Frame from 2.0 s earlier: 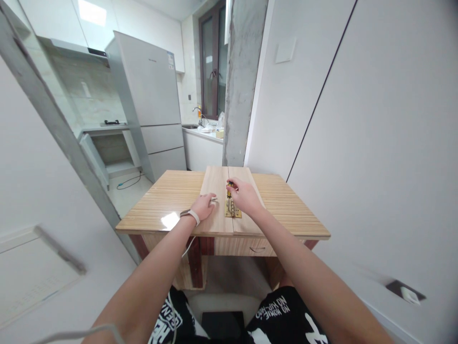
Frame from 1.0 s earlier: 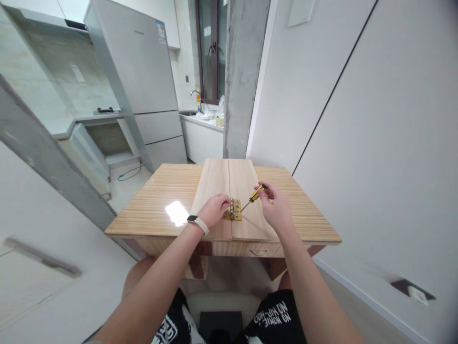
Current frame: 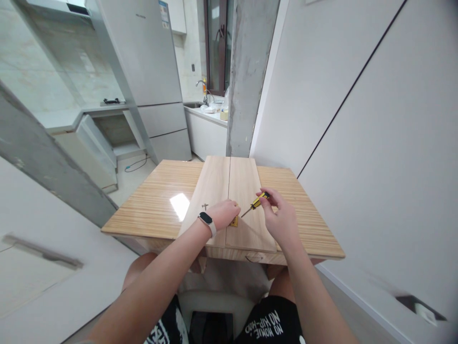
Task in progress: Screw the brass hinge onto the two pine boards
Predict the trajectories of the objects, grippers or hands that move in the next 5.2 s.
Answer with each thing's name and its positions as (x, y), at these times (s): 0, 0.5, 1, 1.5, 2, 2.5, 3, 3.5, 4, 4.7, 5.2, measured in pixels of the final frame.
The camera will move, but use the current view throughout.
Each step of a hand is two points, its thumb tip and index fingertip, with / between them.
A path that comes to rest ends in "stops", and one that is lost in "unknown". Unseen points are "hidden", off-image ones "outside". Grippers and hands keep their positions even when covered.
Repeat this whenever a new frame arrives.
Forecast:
yellow and black screwdriver: (255, 204) (249, 204) (239, 197) (234, 192) (241, 200) (242, 207) (238, 210) (237, 212) (236, 209) (231, 210) (236, 210)
small metal screw: hidden hidden (233, 209) (230, 208) hidden hidden hidden (234, 222) hidden hidden hidden
left hand: (235, 214)/(236, 219) (234, 214)/(239, 213) (230, 213)/(236, 209) (228, 211)/(234, 207) (231, 215)/(236, 209) (232, 221)/(237, 214) (232, 224)/(237, 218) (226, 223)/(231, 219) (232, 226)/(233, 223) stops
right hand: (262, 197)/(259, 190) (255, 198)/(255, 191) (246, 190)/(249, 184) (240, 186)/(242, 179) (247, 195)/(245, 186) (249, 201)/(242, 190) (245, 204)/(233, 194) (244, 204)/(233, 193) (239, 200)/(234, 190) (238, 199)/(227, 194) (236, 195)/(234, 193)

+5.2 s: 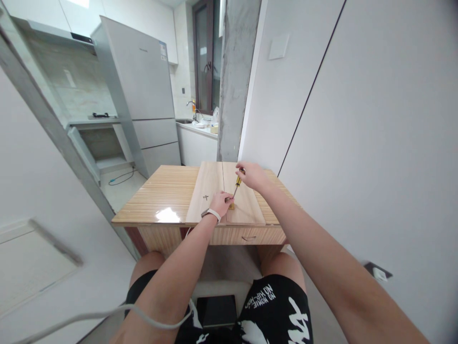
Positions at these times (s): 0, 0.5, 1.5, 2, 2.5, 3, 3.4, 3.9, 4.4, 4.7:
left hand: (233, 200)/(234, 200) (232, 201)/(233, 200) (230, 212)/(227, 196) stops

